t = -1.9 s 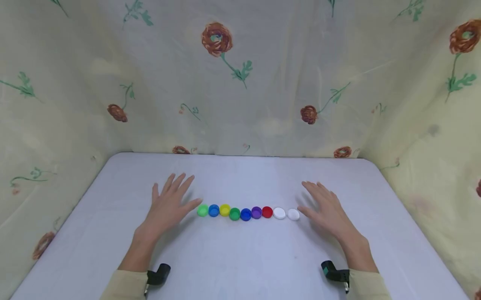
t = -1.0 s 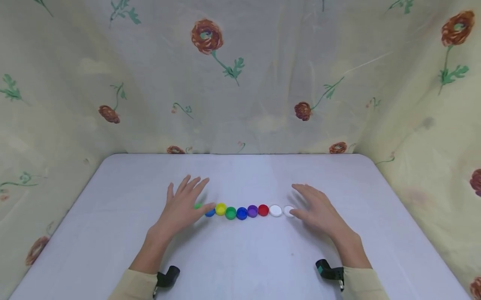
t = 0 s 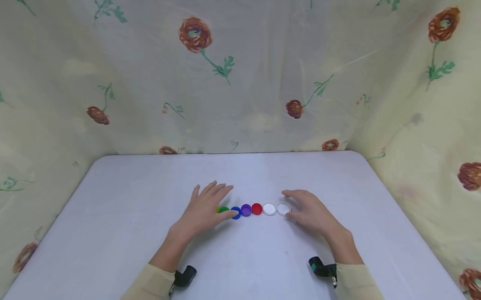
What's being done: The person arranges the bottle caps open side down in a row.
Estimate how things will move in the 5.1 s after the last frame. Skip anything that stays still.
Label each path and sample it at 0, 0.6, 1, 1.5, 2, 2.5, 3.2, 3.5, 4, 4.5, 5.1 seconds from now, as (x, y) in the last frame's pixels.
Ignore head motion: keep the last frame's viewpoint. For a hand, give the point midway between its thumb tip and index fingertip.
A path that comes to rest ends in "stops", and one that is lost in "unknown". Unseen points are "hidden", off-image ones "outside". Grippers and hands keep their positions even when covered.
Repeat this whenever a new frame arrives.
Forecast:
left hand: (241, 196) (255, 200) (264, 201) (271, 202) (279, 202) (283, 203) (286, 205) (286, 204) (286, 203) (286, 203) (287, 199)

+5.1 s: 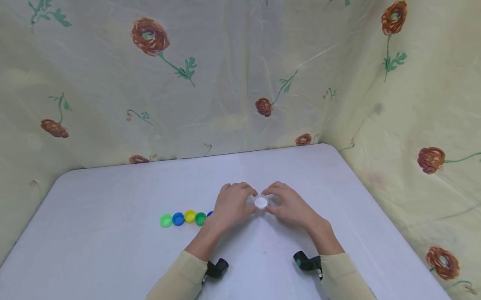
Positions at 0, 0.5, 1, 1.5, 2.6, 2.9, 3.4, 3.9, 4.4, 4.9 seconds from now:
white bottle cap: (261, 203) (261, 200) (259, 197) (259, 194) (261, 194) (262, 194) (261, 193) (259, 192) (260, 195) (262, 198)
right hand: (267, 199) (266, 197) (266, 194) (266, 191) (269, 189) (270, 189) (269, 188) (266, 190) (267, 193) (269, 196)

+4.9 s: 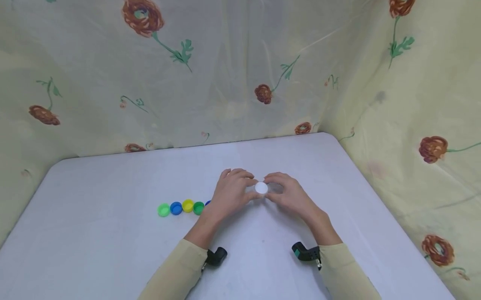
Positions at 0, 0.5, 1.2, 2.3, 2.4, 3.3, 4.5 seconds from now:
left hand: (263, 187) (262, 190) (262, 193) (262, 193) (262, 193) (251, 191) (248, 194)
right hand: (268, 186) (268, 190) (268, 192) (269, 193) (269, 192) (259, 191) (254, 194)

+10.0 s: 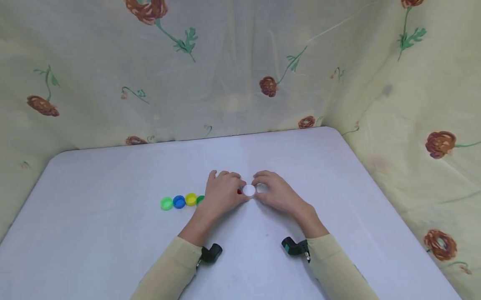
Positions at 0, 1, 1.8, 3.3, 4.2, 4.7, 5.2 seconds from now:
left hand: (252, 188) (251, 188) (243, 188) (242, 190) (242, 187) stops
right hand: (258, 188) (258, 188) (252, 187) (245, 189) (244, 186) (246, 184) (248, 184)

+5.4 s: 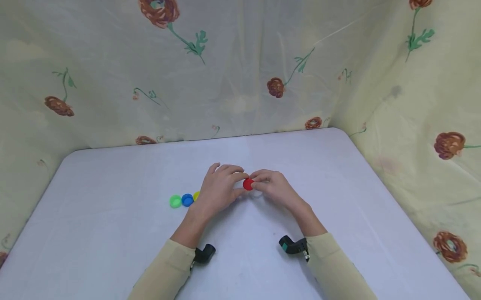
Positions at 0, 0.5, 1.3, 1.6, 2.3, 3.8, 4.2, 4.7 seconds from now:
red bottle cap: (248, 184) (247, 184) (247, 186) (246, 186) (245, 186) (243, 192) stops

